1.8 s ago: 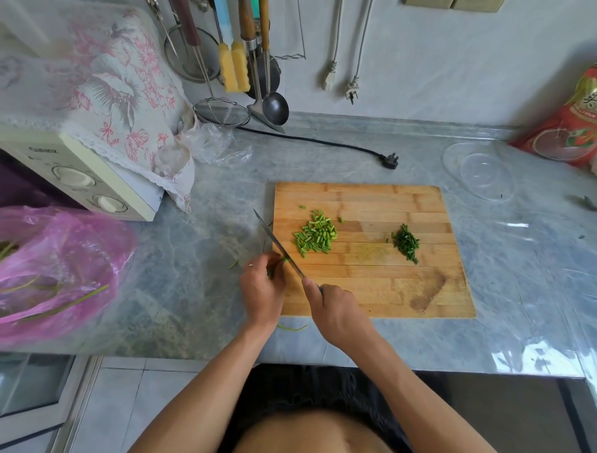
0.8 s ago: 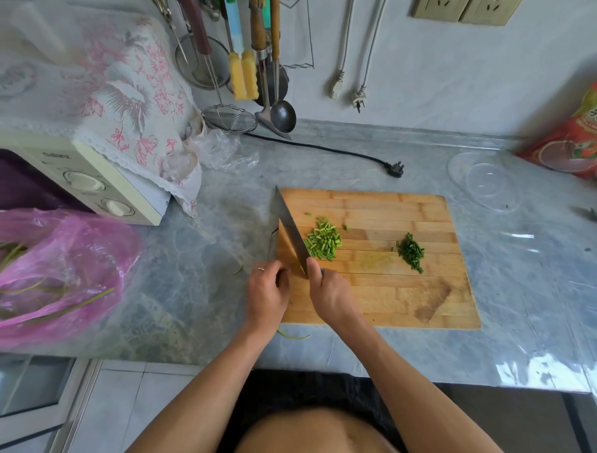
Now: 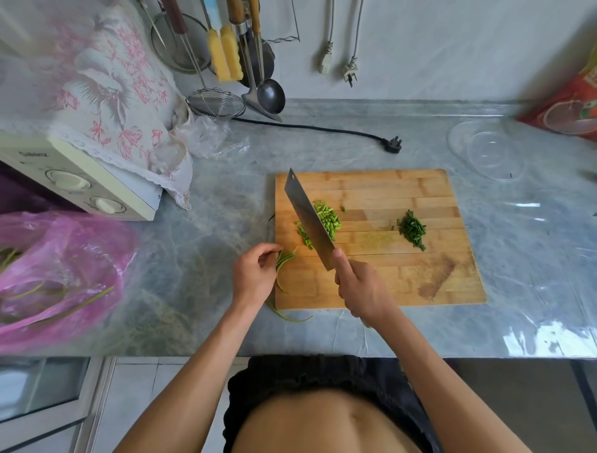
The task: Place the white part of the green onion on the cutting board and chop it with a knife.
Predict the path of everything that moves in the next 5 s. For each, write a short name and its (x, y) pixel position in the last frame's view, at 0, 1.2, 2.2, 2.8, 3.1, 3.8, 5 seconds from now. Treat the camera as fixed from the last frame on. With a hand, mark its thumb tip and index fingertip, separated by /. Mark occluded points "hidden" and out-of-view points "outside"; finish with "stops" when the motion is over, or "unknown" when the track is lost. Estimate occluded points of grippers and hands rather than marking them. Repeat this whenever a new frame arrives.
kitchen cleaver: (315, 229) (307, 241) (320, 241) (323, 242) (322, 244) (315, 250) (340, 245)
long curved green onion stalk: (276, 308) (268, 298) (272, 294) (281, 314) (287, 319) (288, 325) hidden
bunch of short green onion stalks: (283, 260) (278, 255) (284, 266) (297, 264) (292, 266) (296, 268) (301, 268)
left hand: (273, 254)/(282, 248) (277, 256)/(276, 247) (284, 251)/(285, 253) (294, 264)/(294, 259) (298, 268)/(287, 254) (287, 277)/(289, 269) (286, 275)/(289, 270)
right hand: (332, 248)/(340, 286) (326, 262)/(343, 293) (341, 264)/(353, 296) (344, 264)/(355, 297) (344, 268)/(355, 298) (339, 271)/(356, 301) (366, 268)/(377, 303)

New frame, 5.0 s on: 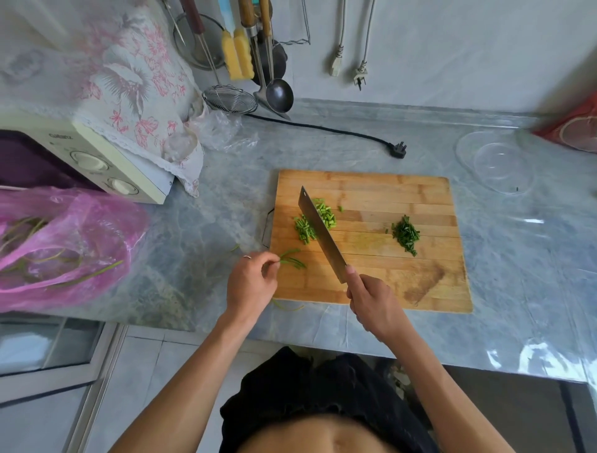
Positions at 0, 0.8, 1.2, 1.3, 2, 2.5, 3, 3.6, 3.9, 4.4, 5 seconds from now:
kitchen cleaver: (326, 241) (356, 237) (377, 249) (378, 248) (383, 235) (352, 221) (317, 215) (351, 228) (377, 223) (363, 220) (369, 210)
bunch of short green onion stalks: (290, 260) (331, 266) (325, 276) stops
thin green onion piece: hidden hidden hidden hidden hidden (268, 236) (257, 238) (323, 247) (359, 242) (358, 241) hidden
left hand: (276, 265)/(279, 261) (323, 269)/(324, 262) (329, 258)/(331, 254) (345, 264)/(341, 262) (335, 254)/(337, 254) (260, 245)/(265, 242) (246, 247)/(251, 241) (320, 248)/(327, 244) (349, 244)/(354, 244) (359, 243)/(359, 246) (352, 242)/(361, 248)
right hand: (347, 264)/(358, 299) (376, 263)/(383, 296) (394, 275)/(396, 310) (395, 274)/(396, 308) (400, 259)/(396, 295) (373, 243)/(372, 278) (339, 235)/(347, 271) (375, 250)/(380, 282) (394, 244)/(397, 283) (389, 259)/(374, 255) (391, 226)/(405, 201)

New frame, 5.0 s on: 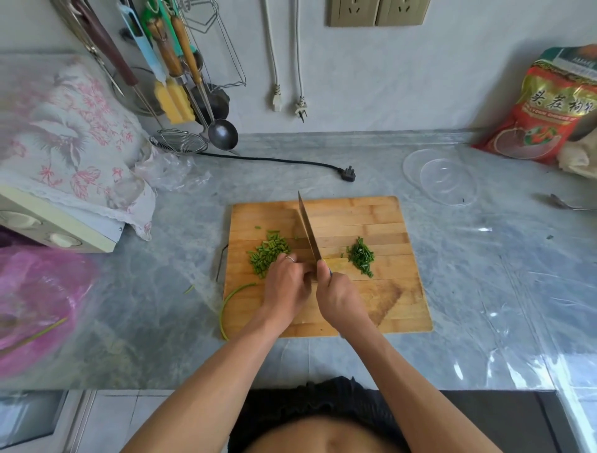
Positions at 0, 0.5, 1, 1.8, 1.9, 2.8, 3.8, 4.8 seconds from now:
kitchen cleaver: (312, 238) (316, 233) (280, 231) (344, 232) (347, 234) (312, 252) (318, 283) (326, 282)
bunch of short green onion stalks: (278, 311) (278, 311) (278, 311) hidden hidden (287, 304) (301, 293) (303, 295)
thin green onion piece: hidden hidden (208, 277) (187, 288) stops
left hand: (307, 271)/(317, 276) (305, 276)/(314, 277) (201, 285)/(206, 279) (318, 268)/(310, 275) (317, 266)/(316, 277) (289, 305)/(284, 296) (296, 298)/(304, 294) (303, 299)/(306, 284)
right hand: (337, 252)/(345, 226) (323, 250)/(321, 275) (298, 246)/(302, 282) (357, 254)/(356, 289) (360, 256)/(358, 292) (329, 271)/(333, 306) (332, 302)/(334, 342) (340, 303)/(339, 341)

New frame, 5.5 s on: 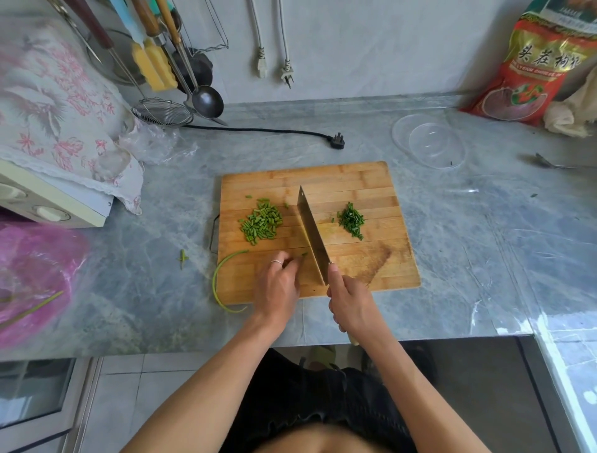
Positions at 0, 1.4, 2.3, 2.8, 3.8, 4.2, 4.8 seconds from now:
kitchen cleaver: (317, 243) (311, 247) (301, 241) (303, 241) (296, 244) (294, 231) (300, 237)
left hand: (292, 280)/(300, 262) (298, 264)/(304, 265) (301, 261)/(302, 245) (293, 266)/(302, 259) (296, 266)/(300, 273) (295, 266)/(298, 276) (297, 264)/(298, 264)
right hand: (330, 261)/(332, 300) (326, 271)/(330, 299) (316, 263)/(316, 290) (327, 261)/(319, 286) (303, 276)/(312, 304) (300, 261)/(303, 283) (313, 263)/(321, 296)

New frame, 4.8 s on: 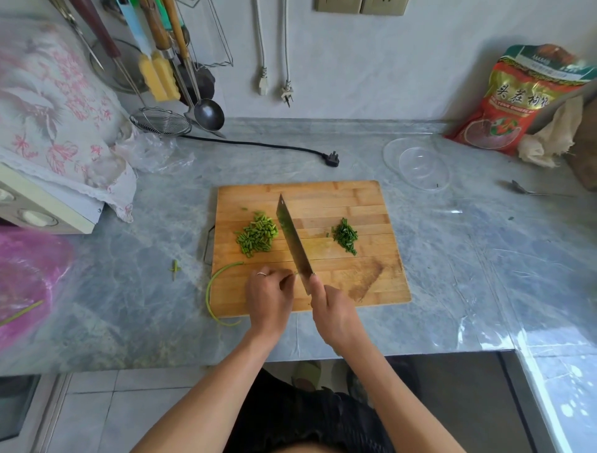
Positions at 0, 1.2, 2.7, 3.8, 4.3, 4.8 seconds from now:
kitchen cleaver: (298, 250) (314, 253) (288, 260) (285, 237) (314, 226) (289, 226)
left hand: (292, 277)/(294, 277) (290, 277)/(291, 278) (291, 279)/(292, 283) (288, 277)/(290, 288) (284, 285)/(284, 276) (245, 265)/(249, 261)
right hand: (311, 276)/(318, 309) (329, 276)/(331, 311) (301, 289)/(303, 315) (301, 272)/(294, 283) (330, 247)/(325, 282) (307, 250)/(308, 286)

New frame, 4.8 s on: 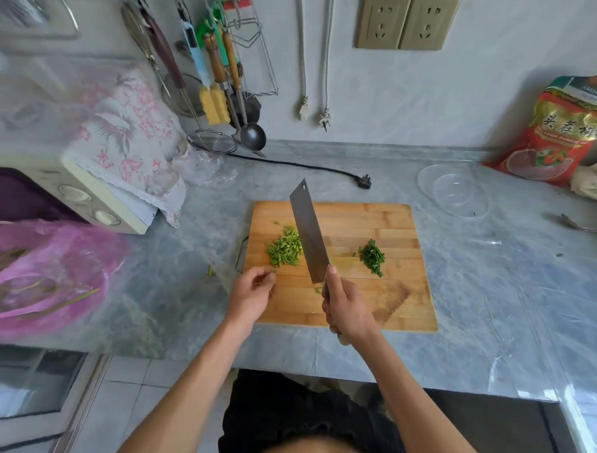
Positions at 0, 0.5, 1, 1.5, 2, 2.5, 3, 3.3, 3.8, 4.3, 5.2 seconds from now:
kitchen cleaver: (313, 241) (253, 244) (304, 239) (355, 252) (346, 249) (333, 250) (318, 251) (317, 257) (324, 267) (333, 274) (323, 276)
long curved green onion stalk: (237, 298) (237, 298) (237, 298) (237, 298) (237, 298) (237, 298) (237, 298) (237, 298) (276, 294) (313, 289) (318, 327)
left hand: (270, 275)/(274, 272) (198, 271)/(197, 268) (234, 273)/(240, 265) (320, 288)/(336, 286) (306, 282)/(310, 277) (286, 289)/(298, 283) (275, 276)/(284, 274) (259, 273)/(259, 262) (291, 282)/(295, 280) (301, 288)/(304, 286) (314, 291)/(321, 284)
right hand: (329, 265)/(327, 300) (273, 258)/(279, 294) (321, 256)/(324, 290) (368, 271)/(367, 309) (359, 269)/(359, 304) (347, 270)/(347, 305) (332, 270)/(333, 306) (331, 278)/(333, 314) (337, 287)/(339, 323) (345, 295)/(346, 330) (362, 306)/(347, 300)

